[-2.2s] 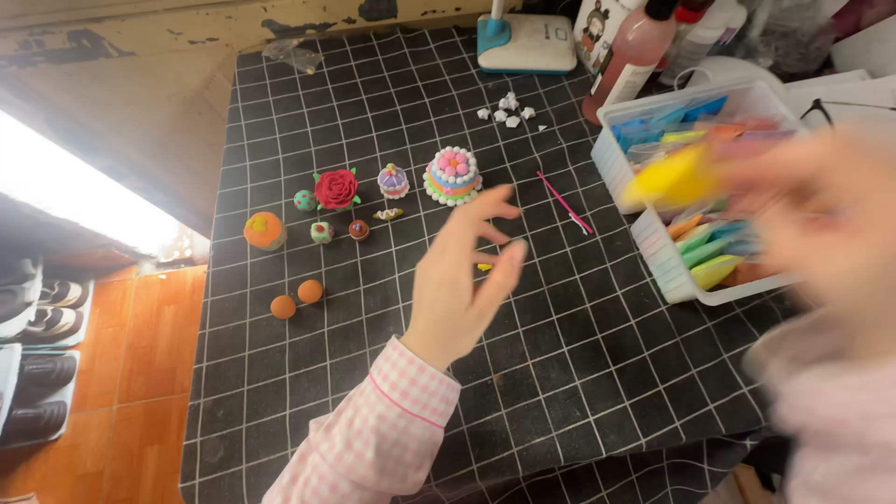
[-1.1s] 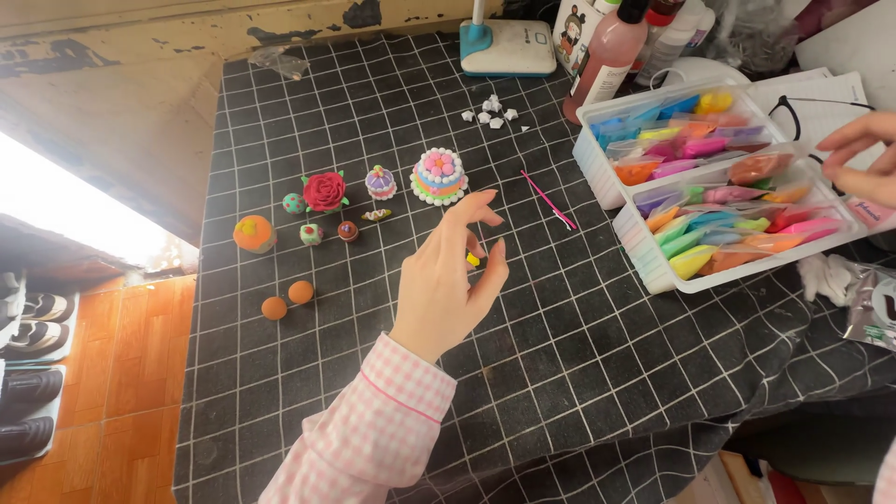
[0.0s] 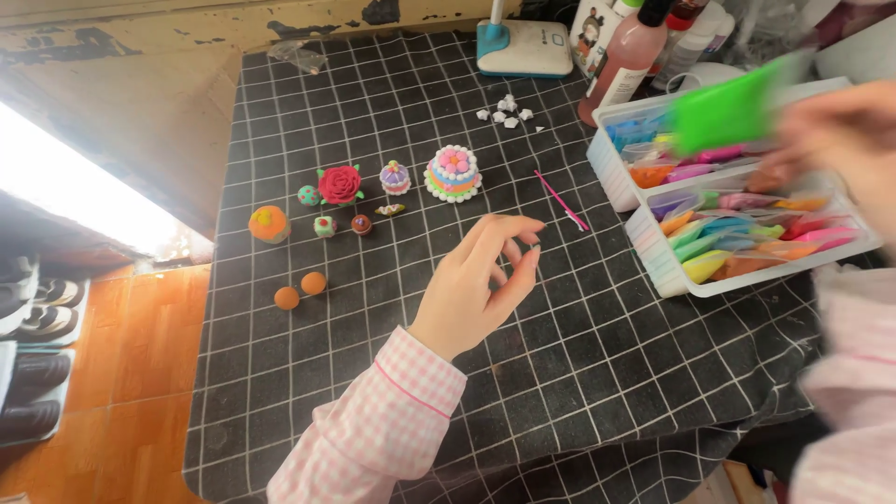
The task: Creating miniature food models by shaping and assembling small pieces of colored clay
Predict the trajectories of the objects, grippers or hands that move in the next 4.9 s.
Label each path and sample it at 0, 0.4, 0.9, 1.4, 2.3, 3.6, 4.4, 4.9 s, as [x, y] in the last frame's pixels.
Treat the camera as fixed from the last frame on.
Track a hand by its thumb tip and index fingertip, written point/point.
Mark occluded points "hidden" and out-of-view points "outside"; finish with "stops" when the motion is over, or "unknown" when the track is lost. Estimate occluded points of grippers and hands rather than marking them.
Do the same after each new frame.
bag of green clay: hidden [489, 200] [501, 206] [490, 203] [500, 211] [507, 228] [498, 225] [504, 230]
left hand: [531, 257]/[541, 226] [510, 229]/[500, 233] [506, 237]/[504, 242] [499, 227]/[494, 239] [504, 229]/[492, 187] [498, 237]/[507, 209] [495, 240]/[492, 208] [502, 246]/[500, 212]

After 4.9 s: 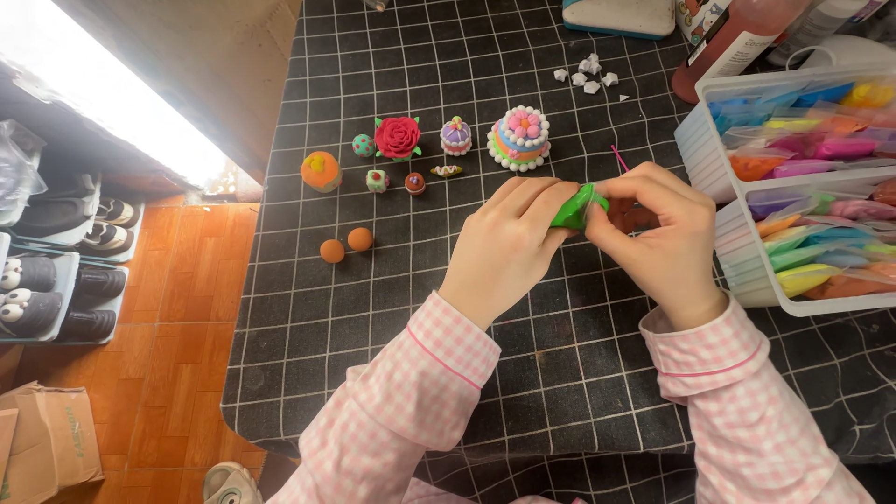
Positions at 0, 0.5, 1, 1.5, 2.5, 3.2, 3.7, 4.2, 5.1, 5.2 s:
bag of green clay: [571, 209] [562, 193] [566, 207] [503, 148] [547, 189] [567, 196] [564, 203] stops
small green clay piece: hidden [599, 199] [599, 219] [638, 182] [587, 223] stops
left hand: [565, 226]/[572, 188] [551, 204]/[554, 177] [533, 210]/[561, 191] [520, 165]/[498, 136] [564, 202]/[554, 152] [590, 207]/[585, 173] [584, 215]/[581, 178] [572, 208]/[575, 181] [580, 208]/[582, 180] [581, 208]/[579, 182]
right hand: [591, 201]/[592, 188] [592, 208]/[591, 188] [589, 222]/[587, 209] [613, 196]/[611, 167] [605, 188]/[602, 168] [603, 197]/[624, 166] [598, 202]/[600, 184] [593, 211]/[586, 189] [596, 220]/[587, 183] [592, 220]/[581, 188]

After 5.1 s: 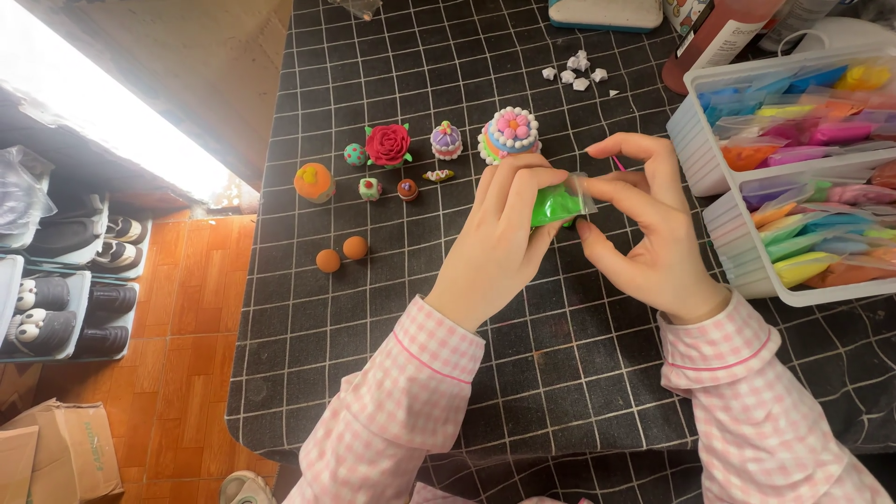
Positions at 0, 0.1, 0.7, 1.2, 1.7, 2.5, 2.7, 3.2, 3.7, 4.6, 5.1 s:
bag of green clay: [557, 203] [555, 205] [531, 197] [548, 198] [567, 218] outside [859, 170] [853, 170] [871, 175] stops
left hand: [565, 207]/[563, 179] [565, 207]/[561, 181] [557, 187]/[553, 183] [563, 192]/[552, 181] [586, 213]/[575, 205] [590, 239]/[594, 218] [591, 236]/[595, 215] [591, 249]/[597, 218] [580, 240]/[586, 208] [571, 238]/[579, 212] [570, 238]/[577, 208]
right hand: [582, 218]/[570, 182] [578, 218]/[565, 187] [575, 199]/[579, 181] [589, 188]/[592, 188] [597, 189]/[599, 188] outside [893, 153]/[887, 154] [884, 168]/[893, 157] outside [880, 238]/[873, 239] unknown

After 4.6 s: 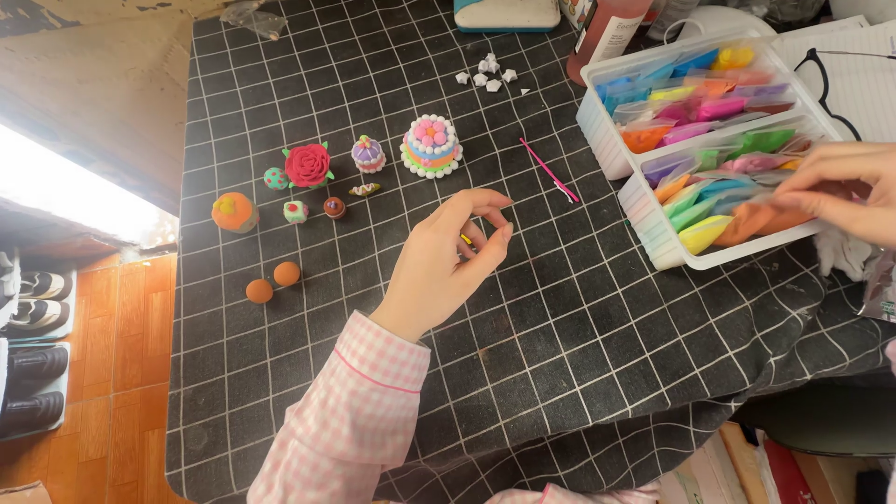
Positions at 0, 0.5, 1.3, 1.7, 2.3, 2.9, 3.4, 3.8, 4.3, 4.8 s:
bag of light orange clay: [756, 220] [759, 219] [761, 219] [754, 225] [739, 236] stops
bag of dark brown clay: hidden hidden hidden hidden hidden hidden hidden hidden [761, 103] [814, 69]
left hand: [505, 235]/[510, 209] [504, 235]/[508, 206] [448, 198]/[460, 183] [414, 185]/[421, 176] [412, 182]/[422, 176] [416, 189]/[425, 180] [420, 188]/[430, 183] [415, 187]/[424, 181] [366, 178]/[375, 168] [380, 183]/[389, 171]

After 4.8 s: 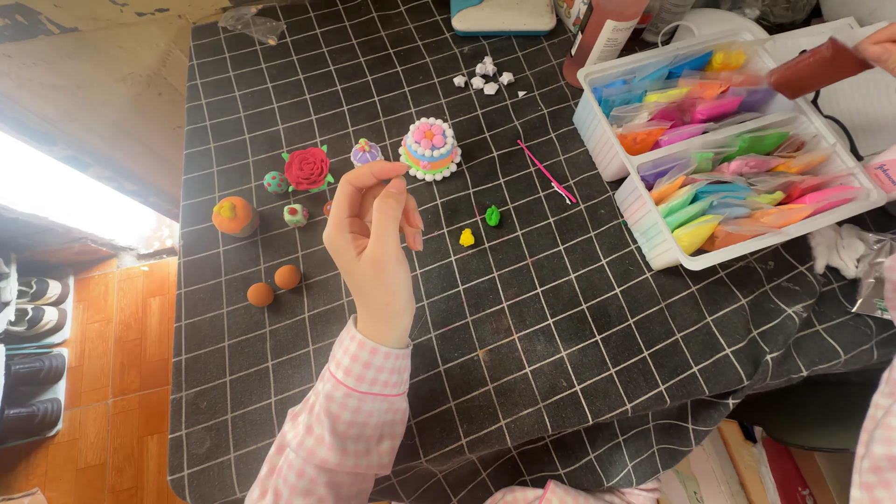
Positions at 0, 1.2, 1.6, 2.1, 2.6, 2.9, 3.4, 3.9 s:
bag of dark brown clay: [813, 69] [825, 69] [784, 96] hidden hidden hidden hidden hidden
bag of reddish-brown clay: hidden hidden hidden [807, 147] [773, 138] [530, 234] [476, 235] [477, 245]
left hand: [397, 182]/[405, 169] [448, 197]/[459, 183] [441, 194]/[454, 188] [447, 193]/[460, 187] [508, 223]/[503, 186] [544, 282]/[531, 223] [495, 267]/[478, 251] [486, 268]/[476, 249]
right hand: [845, 47]/[839, 49] [826, 73]/[817, 75] [825, 60]/[803, 68] [821, 139]/[815, 131] [825, 110]/[799, 123] [573, 206]/[577, 200] [505, 233]/[493, 217] [490, 253]/[484, 244]

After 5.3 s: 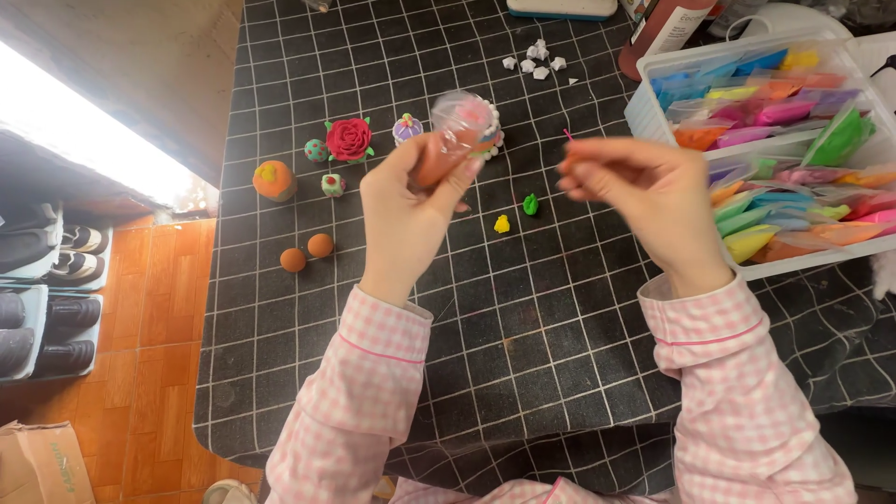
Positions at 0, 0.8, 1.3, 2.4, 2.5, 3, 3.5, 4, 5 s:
bag of reddish-brown clay: [448, 146] [457, 143] [481, 171] [498, 201] [499, 202] [523, 230] [486, 191] [527, 212] [523, 203]
small brown clay piece: [567, 167] [529, 243] [533, 243] hidden hidden hidden [557, 253] stops
tiny brown clay piece: hidden hidden hidden [533, 213] [543, 212] [573, 166] [584, 160] hidden hidden
left hand: [476, 165]/[459, 151] [486, 164]/[470, 141] [510, 190]/[492, 168] [540, 225]/[529, 210] [540, 227]/[531, 214] [533, 252]/[524, 230] [524, 204]/[514, 191] [561, 243]/[533, 195] [538, 226]/[525, 178]
right hand: [577, 171]/[569, 152] [538, 238]/[531, 232] [546, 240]/[539, 217] [541, 217]/[538, 200] [553, 205]/[549, 187] [567, 173]/[571, 152] [581, 169]/[594, 154] [549, 200]/[559, 197] [545, 204]/[554, 198]

